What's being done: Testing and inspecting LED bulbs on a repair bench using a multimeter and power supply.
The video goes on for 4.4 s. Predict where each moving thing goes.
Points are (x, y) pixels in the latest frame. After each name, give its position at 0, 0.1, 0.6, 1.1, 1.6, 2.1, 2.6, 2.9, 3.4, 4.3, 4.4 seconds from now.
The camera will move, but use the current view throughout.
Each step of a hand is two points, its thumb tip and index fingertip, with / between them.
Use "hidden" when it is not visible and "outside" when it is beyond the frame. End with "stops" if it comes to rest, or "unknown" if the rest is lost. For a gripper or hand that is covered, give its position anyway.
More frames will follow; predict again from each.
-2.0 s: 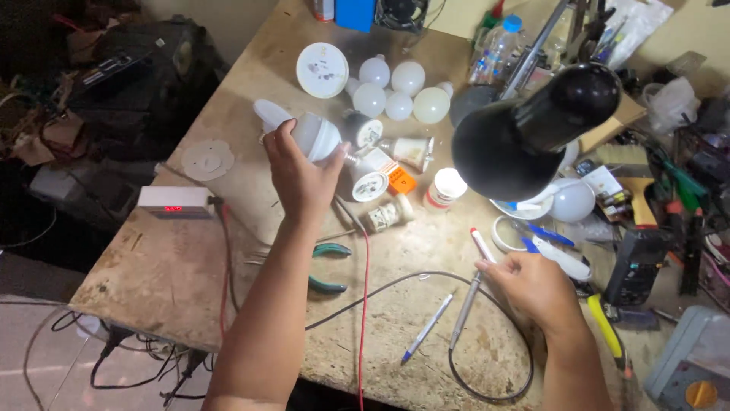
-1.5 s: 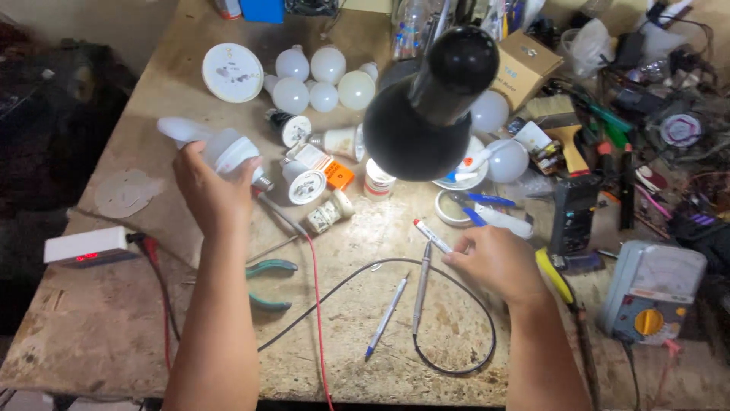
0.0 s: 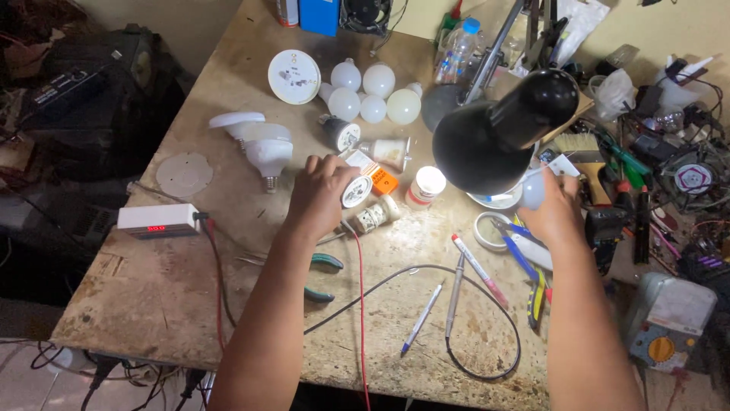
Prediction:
open white bulb body with LED board: (355, 190) (356, 192) (354, 177) (331, 140) (426, 254) (426, 249) (414, 236) stops
frosted bulb diffuser dome: (533, 190) (532, 190) (555, 198) (544, 212) (530, 223) (517, 223) (518, 220) (511, 222) (508, 222) (499, 243) (497, 243)
left hand: (335, 198)/(358, 173) (332, 196)/(352, 178) (328, 191)/(344, 162) (341, 162)/(322, 139) (409, 271)/(418, 241) (419, 265)/(410, 242) (347, 165)/(337, 167) (389, 230)/(366, 207) (375, 231)/(367, 201) (392, 195)/(381, 194) (392, 197)/(381, 200)
right hand: (520, 214)/(544, 167) (520, 209)/(539, 175) (536, 210)/(569, 171) (519, 218)/(572, 191) (568, 222)/(535, 199) (557, 216)/(512, 202) (557, 216)/(520, 199) (548, 215)/(510, 201) (545, 217)/(508, 202) (530, 245)/(492, 217) (528, 246)/(487, 217)

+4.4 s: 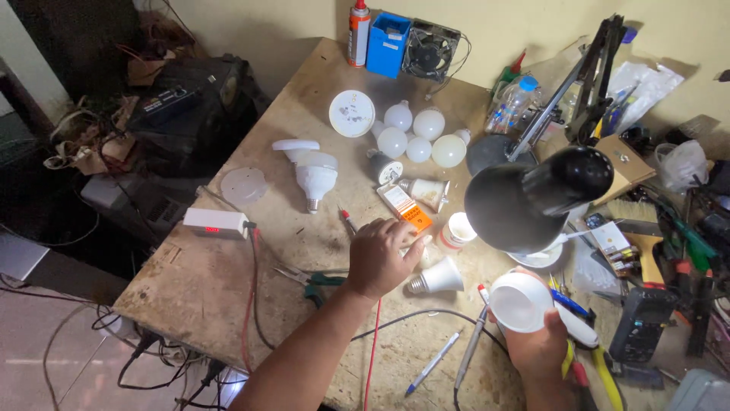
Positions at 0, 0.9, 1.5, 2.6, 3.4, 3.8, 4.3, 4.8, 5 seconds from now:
large white cylindrical LED bulb: (316, 177) (316, 177) (316, 177) (316, 177) (316, 177) (316, 177) (313, 174) (363, 179) (365, 187)
frosted bulb diffuser dome: (520, 303) (514, 348) (524, 354) (530, 380) (528, 377) (523, 374) (502, 375) (506, 375) (509, 374)
left hand: (420, 238)/(409, 239) (411, 239)/(404, 234) (413, 237)/(411, 236) (386, 213)/(382, 214) (384, 219)/(380, 215) (389, 231)/(386, 229) (332, 193)/(288, 166) (344, 197)/(335, 194) (350, 211)/(341, 193)
right hand: (551, 312)/(515, 273) (491, 368)/(537, 327) (491, 368)/(554, 344) (498, 379)/(550, 356) (500, 375)/(551, 355) (496, 376)/(541, 350) (473, 389)/(520, 353) (479, 386)/(530, 350) (482, 385)/(531, 350)

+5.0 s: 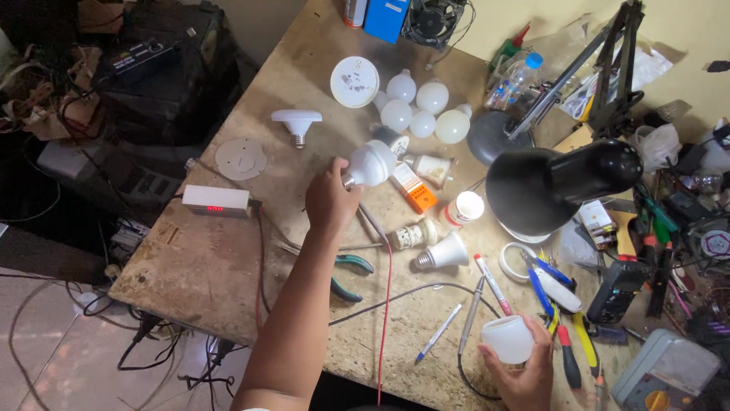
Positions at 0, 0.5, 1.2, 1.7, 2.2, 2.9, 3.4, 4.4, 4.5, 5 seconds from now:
large white cylindrical LED bulb: (372, 164) (349, 130) (336, 131) stops
small orange and white box: (414, 188) (414, 188) (414, 188) (418, 194) (410, 199) (390, 186) (374, 182) stops
left hand: (357, 189)/(348, 170) (347, 148)/(335, 151) (341, 154)/(331, 162) (398, 196)/(413, 175) (404, 212)/(425, 195) (400, 203)/(408, 184) (437, 280)/(433, 254) (428, 252)/(445, 232) (426, 253)/(444, 233) (435, 269)/(432, 247)

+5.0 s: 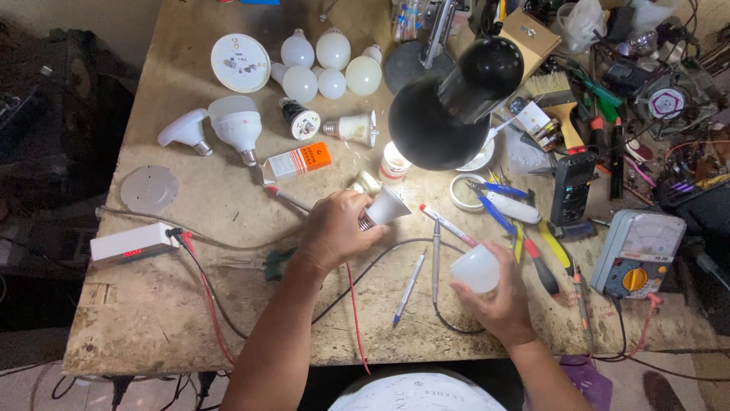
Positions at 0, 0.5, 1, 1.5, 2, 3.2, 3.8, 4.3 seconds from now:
open white bulb body with LED board: (386, 209) (387, 202) (409, 225) (416, 231) (398, 211) (410, 203) (414, 197) (414, 196)
frosted bulb diffuser dome: (476, 271) (481, 257) (446, 238) (454, 233) (470, 226) (516, 128) stops
left hand: (380, 229)/(372, 207) (381, 224)/(376, 199) (395, 240)/(402, 215) (399, 245)/(406, 221) (388, 226)/(390, 200) (397, 218)/(397, 188) (397, 217)/(399, 183) (404, 220)/(400, 179)
right hand: (455, 285)/(491, 240) (452, 279)/(494, 228) (433, 266)/(453, 207) (438, 256)/(452, 205) (447, 249)/(476, 193) (404, 233)/(426, 177) (420, 223)/(445, 177) (422, 224)/(440, 187)

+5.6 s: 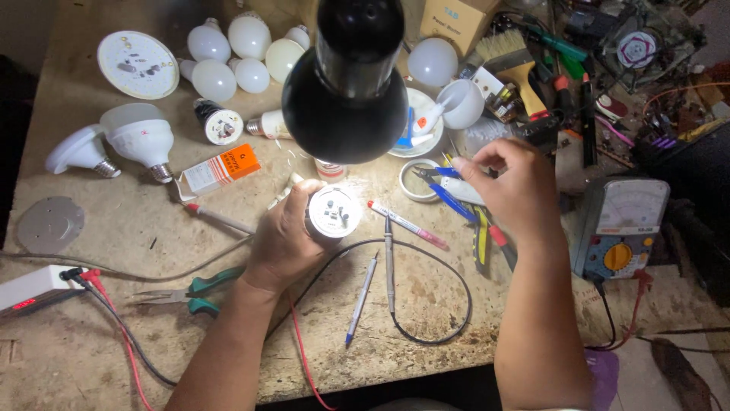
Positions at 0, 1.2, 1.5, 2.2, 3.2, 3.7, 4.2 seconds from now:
open white bulb body with LED board: (333, 213) (317, 203) (312, 203) (333, 215) stops
blue-handled flush cutters: (449, 188) (410, 196) (403, 201) (375, 214) stops
left hand: (345, 223)/(321, 187) (332, 228)/(315, 175) (342, 231)/(316, 169) (363, 238)/(329, 189) stops
right hand: (460, 163)/(477, 172) (416, 183)/(416, 203) (385, 215)/(397, 198) (363, 225)/(371, 196) (363, 227)/(369, 196) (365, 227)/(368, 202) (363, 227)/(370, 196)

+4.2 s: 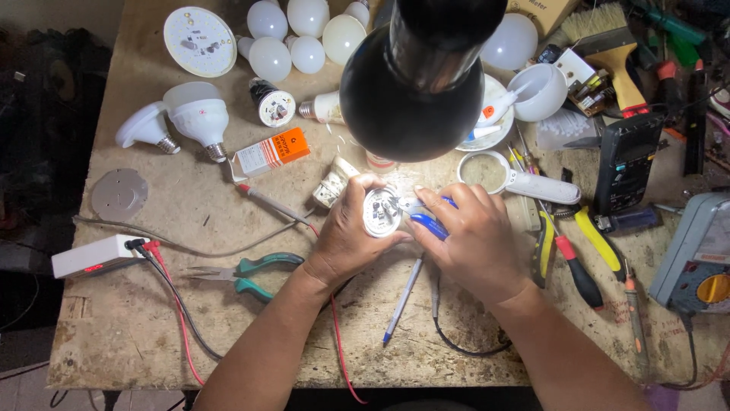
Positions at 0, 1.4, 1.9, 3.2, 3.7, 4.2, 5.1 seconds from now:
open white bulb body with LED board: (381, 212) (377, 210) (379, 216) (383, 209) (376, 202) (368, 195) (280, 179)
blue-handled flush cutters: (424, 217) (440, 208) (445, 199) (451, 207) (468, 211) (467, 234) (467, 234)
grey test probe with black lead: (435, 291) (435, 291) (435, 291) (435, 291) (435, 291) (443, 245) (450, 229)
left hand: (408, 240)/(379, 186) (411, 234)/(383, 180) (391, 253)/(387, 188) (408, 248)/(377, 179) (403, 236)/(362, 174) (404, 227)/(365, 163) (337, 182)/(250, 151)
right hand: (409, 224)/(419, 192) (426, 211)/(431, 185) (437, 205)/(446, 174) (434, 209)/(432, 190) (461, 203)/(467, 169) (450, 204)/(436, 197) (430, 209)/(419, 198)

